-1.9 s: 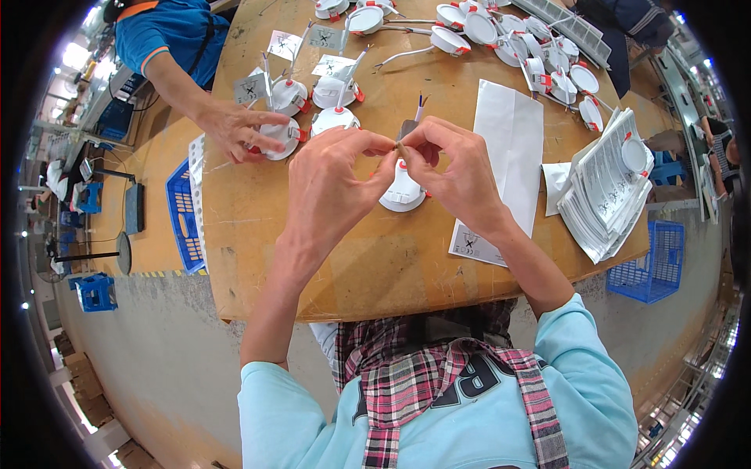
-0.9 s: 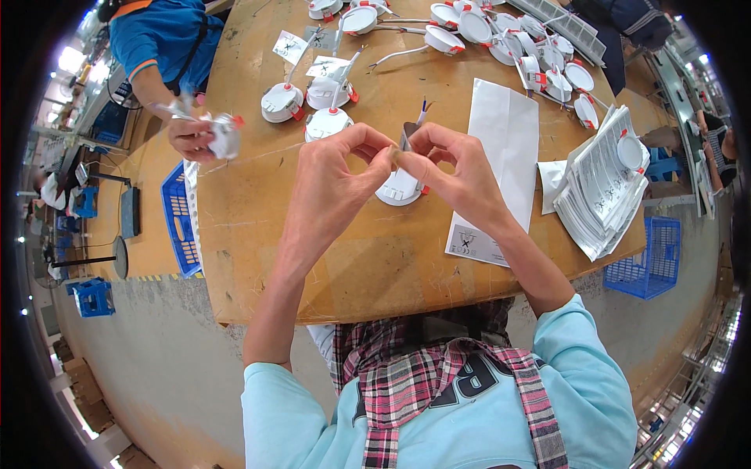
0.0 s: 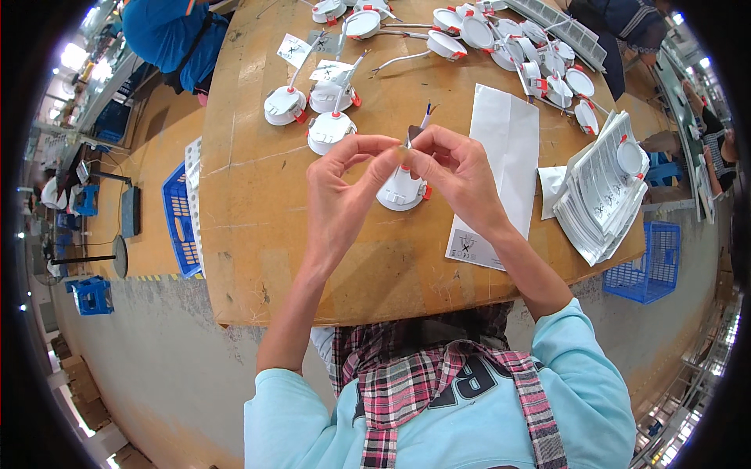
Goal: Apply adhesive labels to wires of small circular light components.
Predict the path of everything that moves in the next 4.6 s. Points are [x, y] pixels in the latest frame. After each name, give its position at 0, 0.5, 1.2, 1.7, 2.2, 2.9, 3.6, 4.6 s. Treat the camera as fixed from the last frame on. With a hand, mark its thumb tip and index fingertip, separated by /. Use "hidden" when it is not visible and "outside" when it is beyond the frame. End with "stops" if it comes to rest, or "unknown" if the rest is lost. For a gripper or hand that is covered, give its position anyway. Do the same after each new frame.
white round downlight with red clips and wire: [401, 189] [400, 190] [400, 193] [400, 179] [398, 183] [403, 182] [401, 178] [412, 216]
silver printed adhesive label: [411, 141] [405, 145] [404, 144] [403, 146] [415, 140] [418, 138] [424, 140] [425, 155]
left hand: [397, 155]/[394, 152] [387, 152]/[393, 151] [387, 150]/[385, 155] [383, 143]/[380, 149] [401, 150]/[400, 154] [405, 160]/[399, 159] [381, 135]/[394, 134] [392, 116]/[395, 122]
right hand: [404, 157]/[407, 162] [404, 152]/[402, 159] [404, 153]/[404, 161] [417, 159]/[422, 162] [413, 159]/[412, 164] [413, 152]/[411, 158] [423, 154]/[428, 159] [453, 179]/[462, 189]

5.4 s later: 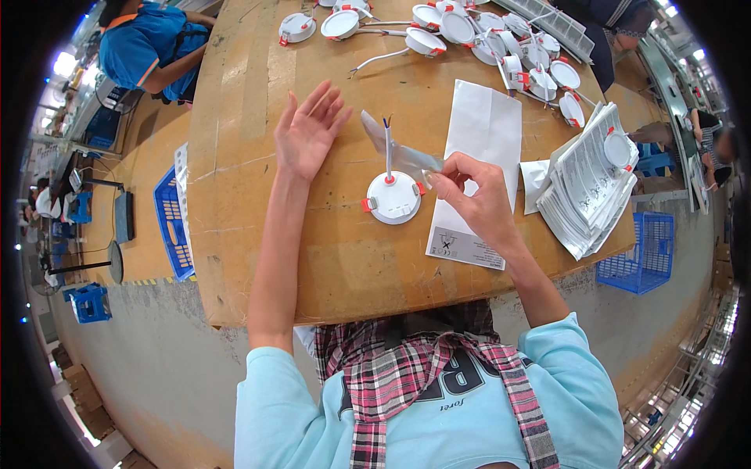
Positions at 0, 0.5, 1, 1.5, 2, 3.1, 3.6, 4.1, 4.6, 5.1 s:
white round downlight with red clips and wire: [393, 198] [394, 206] [391, 210] [380, 219] [375, 221] [379, 216] [380, 215] [378, 213] stops
silver printed adhesive label: [397, 150] [410, 148] [410, 148] [386, 174] [385, 178] [396, 154] [391, 152] [388, 150] stops
left hand: [300, 96]/[333, 86] [391, 177]/[392, 177] [384, 175]/[387, 176] [388, 192]/[374, 168] [345, 129]/[364, 119] [381, 140]/[390, 136] [375, 138]/[386, 128] [371, 136]/[381, 127] stops
right hand: [429, 181]/[438, 184] [426, 205]/[427, 177] [424, 174]/[424, 142] [404, 165]/[411, 158] [408, 172]/[418, 164] [413, 152]/[423, 152] [409, 148]/[419, 149] [403, 151]/[415, 147] stops

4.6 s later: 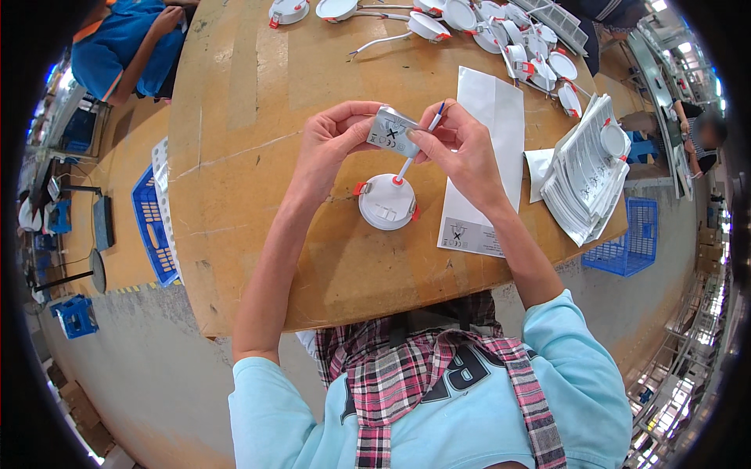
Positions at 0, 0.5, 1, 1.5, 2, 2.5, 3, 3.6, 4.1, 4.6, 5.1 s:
white round downlight with red clips and wire: [387, 202] [387, 201] [387, 199] [387, 199] [391, 201] [393, 206] [392, 201] [398, 196] [408, 186] [301, 164] [252, 171]
silver printed adhesive label: [394, 132] [395, 131] [393, 131] [393, 129] [393, 134] [395, 136] [391, 129] [402, 124] [403, 117] [265, 108] [210, 122]
left hand: [374, 120]/[383, 110] [374, 121]/[382, 110] [370, 120]/[383, 111] [375, 117]/[385, 116] [376, 115]/[386, 116] [371, 115]/[376, 111] [378, 114]/[383, 111] [384, 119]/[384, 107] [377, 168]/[355, 140] [324, 174]/[296, 148] [359, 213]/[341, 178]
right hand: [413, 134]/[423, 131] [414, 132]/[423, 129] [413, 130]/[422, 129] [412, 126]/[420, 129] [410, 128]/[420, 125] [413, 124]/[418, 121] [400, 130]/[410, 114] [409, 122]/[417, 107] [419, 108]/[417, 103] [449, 92]/[454, 85] [515, 66]/[525, 40]

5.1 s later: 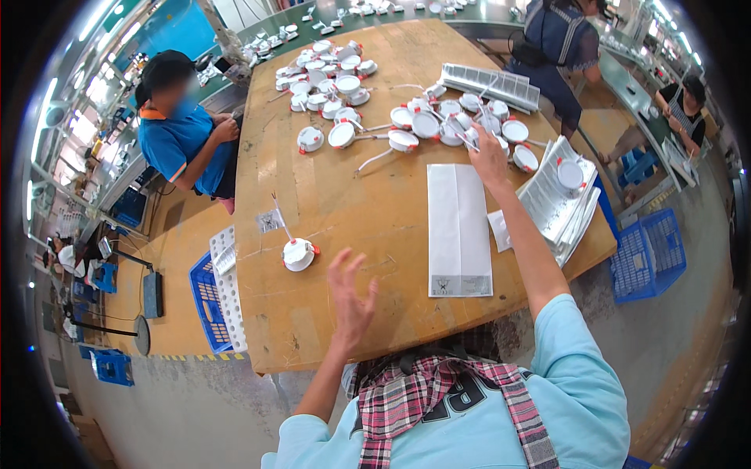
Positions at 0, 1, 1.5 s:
white round downlight with red clips and wire: [473, 138] [392, 266] [386, 283]
left hand: [369, 279]/[354, 256] [393, 269]/[375, 243] [381, 267]/[386, 263]
right hand: [475, 148]/[476, 124] [410, 265]/[403, 252] [404, 200]/[394, 209]

